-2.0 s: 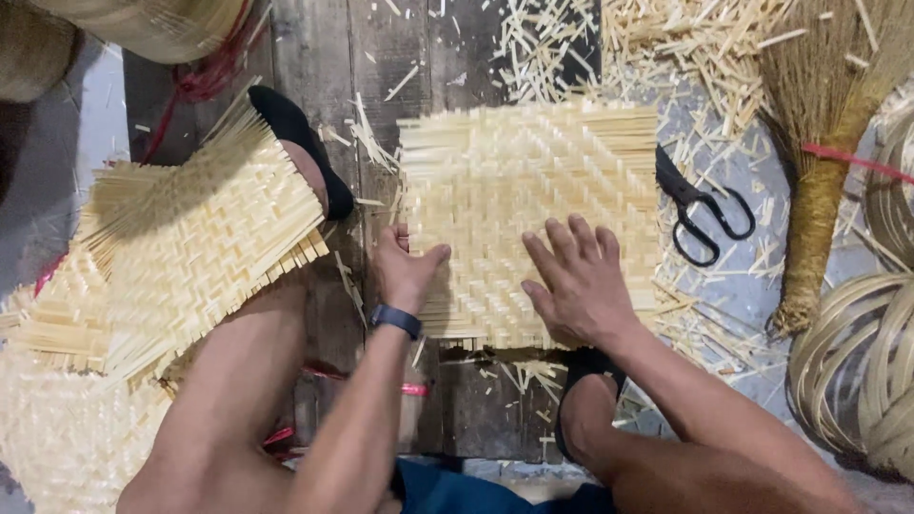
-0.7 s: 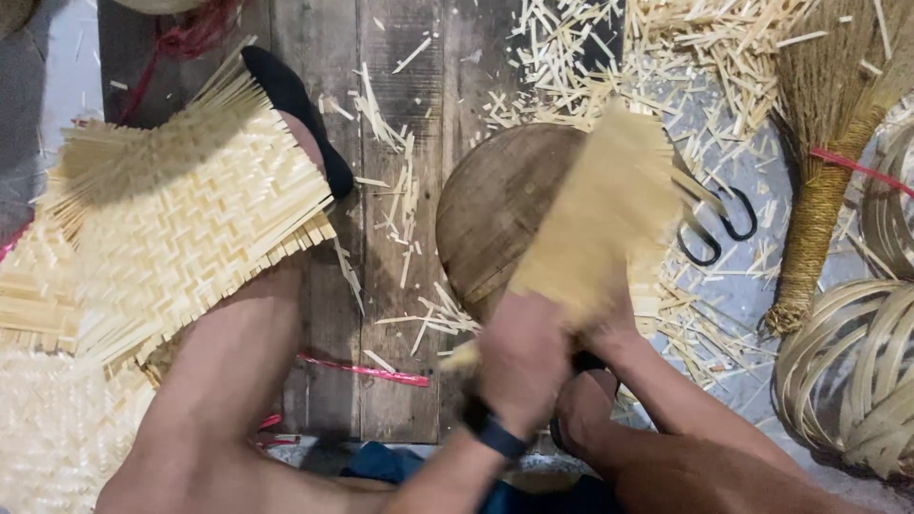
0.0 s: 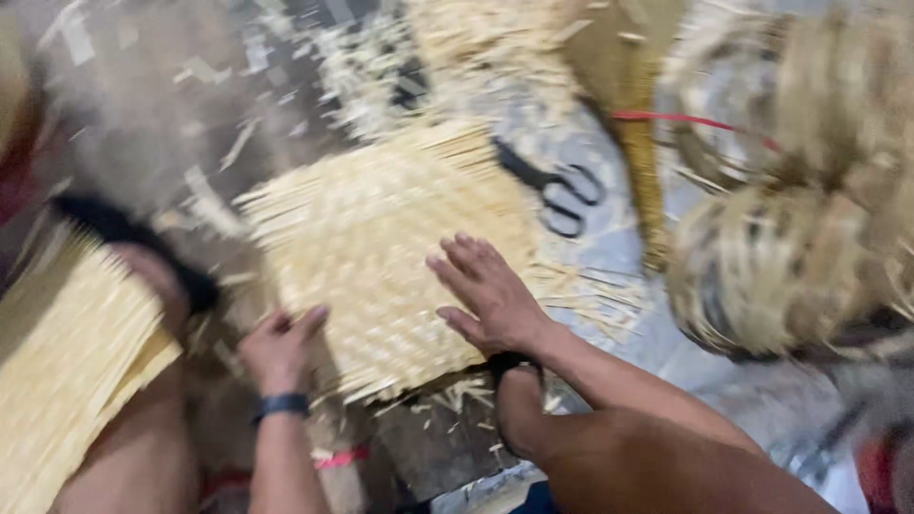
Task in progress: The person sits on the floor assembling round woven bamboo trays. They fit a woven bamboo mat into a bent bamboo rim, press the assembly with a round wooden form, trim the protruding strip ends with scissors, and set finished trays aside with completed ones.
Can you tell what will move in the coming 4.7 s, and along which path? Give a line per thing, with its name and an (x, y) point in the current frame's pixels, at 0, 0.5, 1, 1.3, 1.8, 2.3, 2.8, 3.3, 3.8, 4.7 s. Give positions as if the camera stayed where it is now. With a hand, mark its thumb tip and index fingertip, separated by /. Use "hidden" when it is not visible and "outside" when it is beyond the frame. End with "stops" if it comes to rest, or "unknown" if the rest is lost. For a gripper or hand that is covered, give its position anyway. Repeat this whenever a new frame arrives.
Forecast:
bamboo rim hoop: hidden outside outside outside (690, 255) (468, 468) (470, 423) (461, 386) (437, 310) (400, 295)
left hand: (319, 311)/(300, 332) (314, 310)/(278, 307) (303, 293)/(229, 275) (269, 313)/(214, 296) (448, 216)/(474, 186) (290, 333)/(362, 384) (294, 343)/(358, 384) (316, 312)/(333, 350) (287, 306)/(303, 342) (236, 251)/(253, 287)
right hand: (442, 313)/(432, 261) (883, 271)/(894, 273) outside outside (740, 230)/(722, 237) (368, 375)/(393, 347) (366, 363)/(406, 324) (368, 276)/(439, 278) (465, 175)/(492, 213) (486, 199)/(481, 233)

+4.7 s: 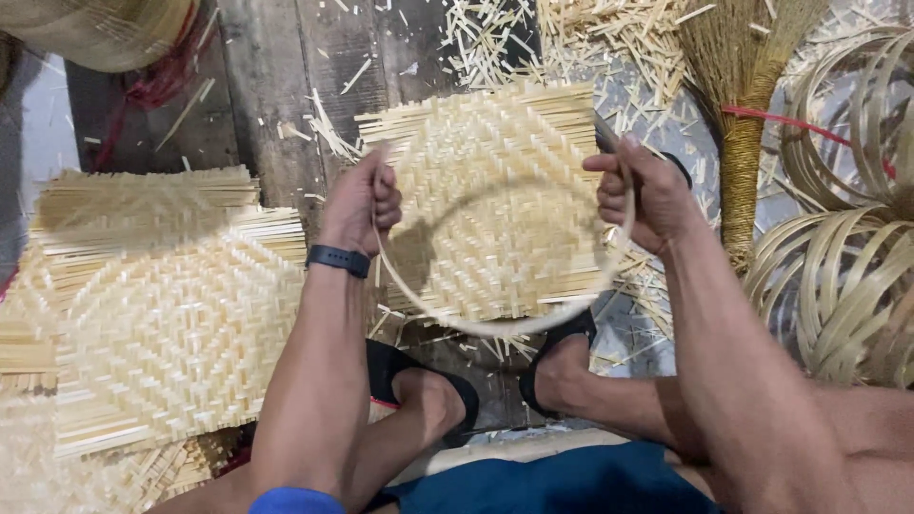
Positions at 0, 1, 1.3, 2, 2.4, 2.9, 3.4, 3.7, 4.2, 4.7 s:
woven bamboo mat: (488, 204) (488, 204) (488, 204) (488, 204) (475, 166) (482, 188) (481, 204) (483, 210) (475, 214) (470, 177)
bamboo rim hoop: (503, 217) (480, 190) (480, 199) (478, 200) (481, 183) (483, 196) (481, 206) (484, 213) (475, 217) (470, 181)
left hand: (372, 143)/(379, 178) (390, 219)/(380, 200) (389, 225)/(378, 213) (390, 227)/(383, 214) (455, 94)/(445, 67) (462, 94)/(460, 110) (463, 101)/(450, 130) (450, 110)/(438, 134) (386, 129)/(389, 168) (370, 154)/(376, 182)
right hand: (611, 141)/(593, 177) (572, 171)/(580, 163) (569, 179)/(581, 173) (570, 178)/(577, 177) (437, 287)/(432, 222) (481, 106)/(478, 86) (531, 114)/(533, 140) (535, 116)/(536, 146) (556, 118)/(563, 145) (591, 130)/(596, 154)

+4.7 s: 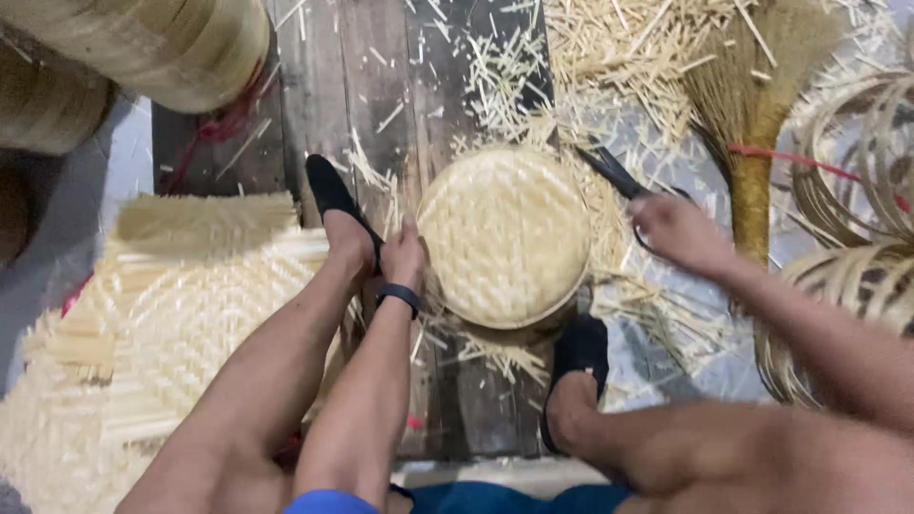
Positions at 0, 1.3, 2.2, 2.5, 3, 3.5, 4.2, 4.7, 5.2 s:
woven bamboo mat: (504, 236) (528, 284) (522, 301) (513, 290) (515, 280) (507, 284) stops
bamboo rim hoop: (504, 240) (528, 284) (522, 300) (513, 289) (515, 280) (507, 284) stops
round wooden form: hidden (526, 281) (523, 297) (513, 286) (514, 279) (508, 282) (500, 281) stops
black scissors: (638, 196) (638, 196) (666, 273) (666, 275) (630, 236) (621, 234) (594, 219) (598, 217) (610, 227)
left hand: (407, 211)/(412, 236) (495, 301)/(445, 258) (515, 219)/(514, 185) (569, 256)/(491, 231) (562, 305)/(545, 233) (547, 329)/(563, 258) (560, 282)/(508, 245) (548, 307)/(518, 252) (511, 316)/(535, 270)
right hand: (632, 205)/(637, 225) (537, 263)/(540, 210) (647, 307)/(669, 305) (654, 304)/(688, 292) (645, 249)/(666, 244) (643, 252)/(661, 242) (614, 241)/(638, 237) (619, 233)/(639, 227) (633, 238)/(652, 237)

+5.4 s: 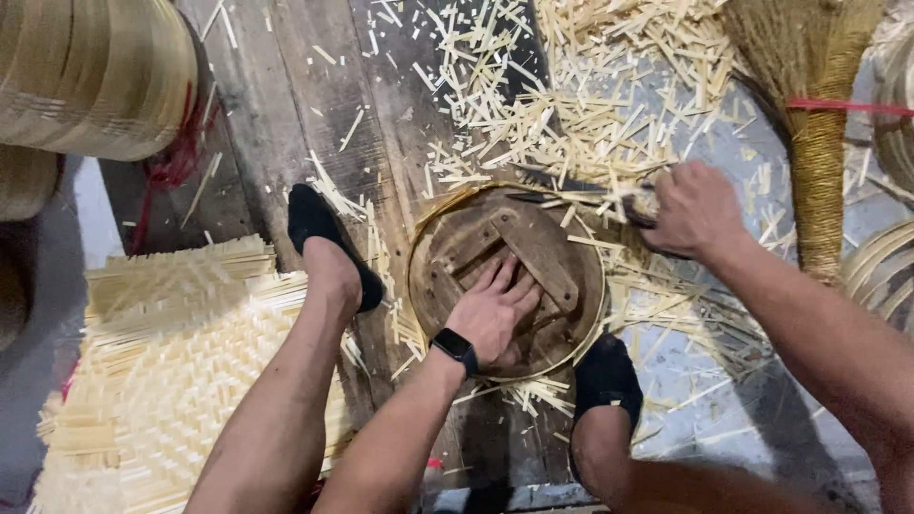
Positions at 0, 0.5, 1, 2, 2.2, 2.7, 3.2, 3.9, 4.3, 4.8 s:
woven bamboo mat: (506, 283) (496, 270) (501, 274) (498, 269) (492, 268) (501, 267) (497, 273) (506, 279) (512, 285) (514, 281)
bamboo rim hoop: (506, 283) (496, 270) (501, 274) (498, 269) (492, 268) (501, 267) (497, 273) (506, 279) (512, 285) (514, 281)
round wooden form: (506, 283) (496, 270) (501, 274) (498, 269) (492, 268) (501, 267) (497, 273) (506, 279) (510, 290) (510, 290)
black scissors: (617, 200) (596, 190) (588, 189) (566, 181) (619, 188) (634, 188) (631, 191) (598, 180) (692, 156) (666, 174)
left hand: (510, 350)/(538, 282) (575, 280)/(508, 221) (554, 322)/(537, 236) (565, 287)/(515, 245) (545, 314)/(519, 255) (516, 318)/(536, 276) (482, 355)/(519, 303) (512, 352)/(527, 315) (533, 205)/(525, 210) (557, 195)/(541, 194)
right hand: (631, 216)/(670, 197) (612, 219)/(654, 201) (610, 211)/(640, 185) (605, 210)/(634, 184) (661, 201)/(675, 197) (660, 209)/(688, 199) (662, 198)/(682, 198) (648, 186)/(663, 182) (700, 214)/(750, 162) (605, 245)/(607, 253)

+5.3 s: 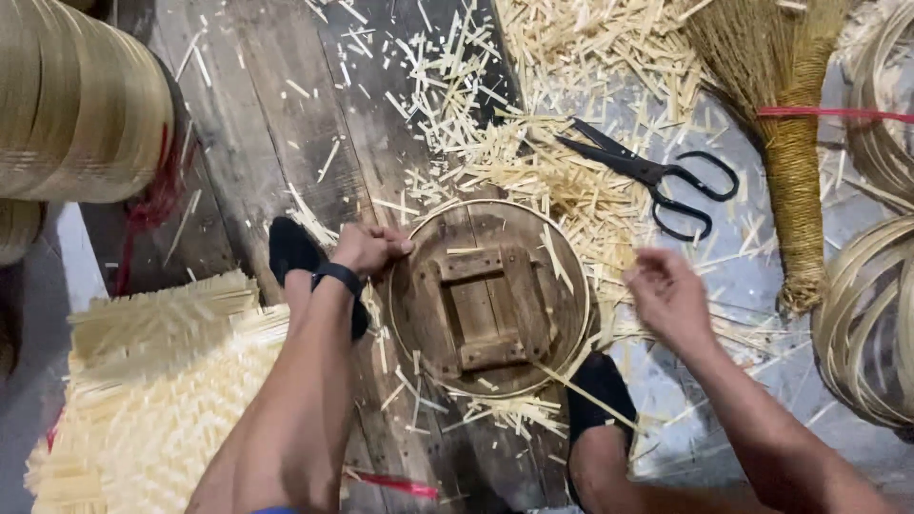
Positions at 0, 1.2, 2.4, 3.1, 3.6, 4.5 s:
woven bamboo mat: (488, 298) (485, 293) (470, 301) outside outside hidden
woven bamboo mat: (186, 425) (186, 425) (186, 425) (203, 426) (209, 407) (484, 273)
bamboo rim hoop: (488, 298) (485, 293) (470, 301) outside outside hidden
round wooden form: (487, 300) (487, 300) (659, 269) (556, 269) (525, 268) hidden
left hand: (407, 237)/(401, 238) (433, 346)/(430, 345) (450, 359)/(460, 359) (379, 237)/(364, 195) (374, 243)/(365, 203) (467, 404)/(507, 381)
right hand: (626, 277)/(637, 255) (585, 313)/(589, 306) (775, 252)/(692, 217) (655, 229)/(592, 228) (638, 274)/(604, 253) (661, 242)/(605, 255)

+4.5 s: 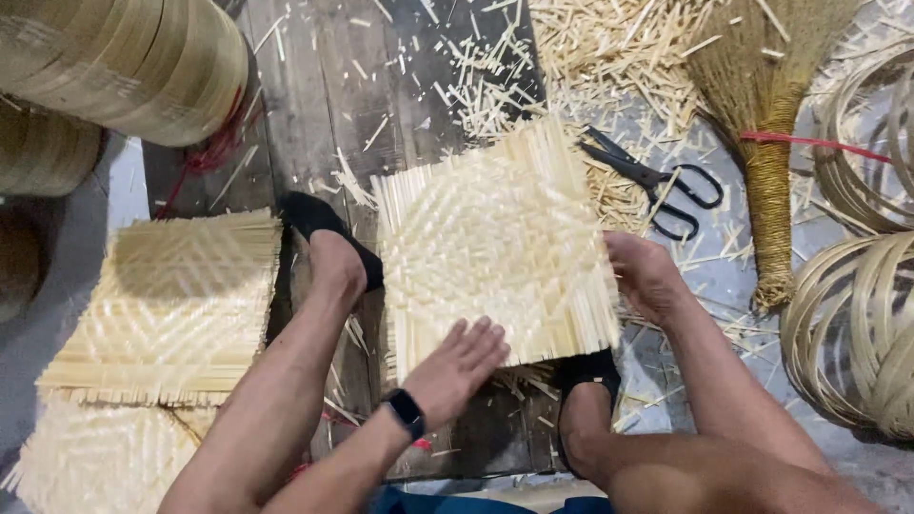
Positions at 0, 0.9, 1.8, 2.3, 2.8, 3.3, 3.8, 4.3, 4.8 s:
woven bamboo mat: (497, 250) (525, 238) (468, 252) (477, 248) (488, 249) stops
bamboo rim hoop: hidden hidden hidden outside (684, 231) (529, 448) (536, 443) (474, 228) (451, 230)
left hand: (469, 366)/(509, 341) (467, 302)/(467, 296) (397, 274)/(383, 265) (368, 251)/(339, 242) (511, 148)/(512, 203) (415, 289)/(446, 361) (400, 292)/(426, 354) (322, 256)/(351, 261) (315, 231)/(332, 259)
right hand: (642, 225)/(598, 240) (508, 301)/(503, 264) (902, 251)/outside outside unknown

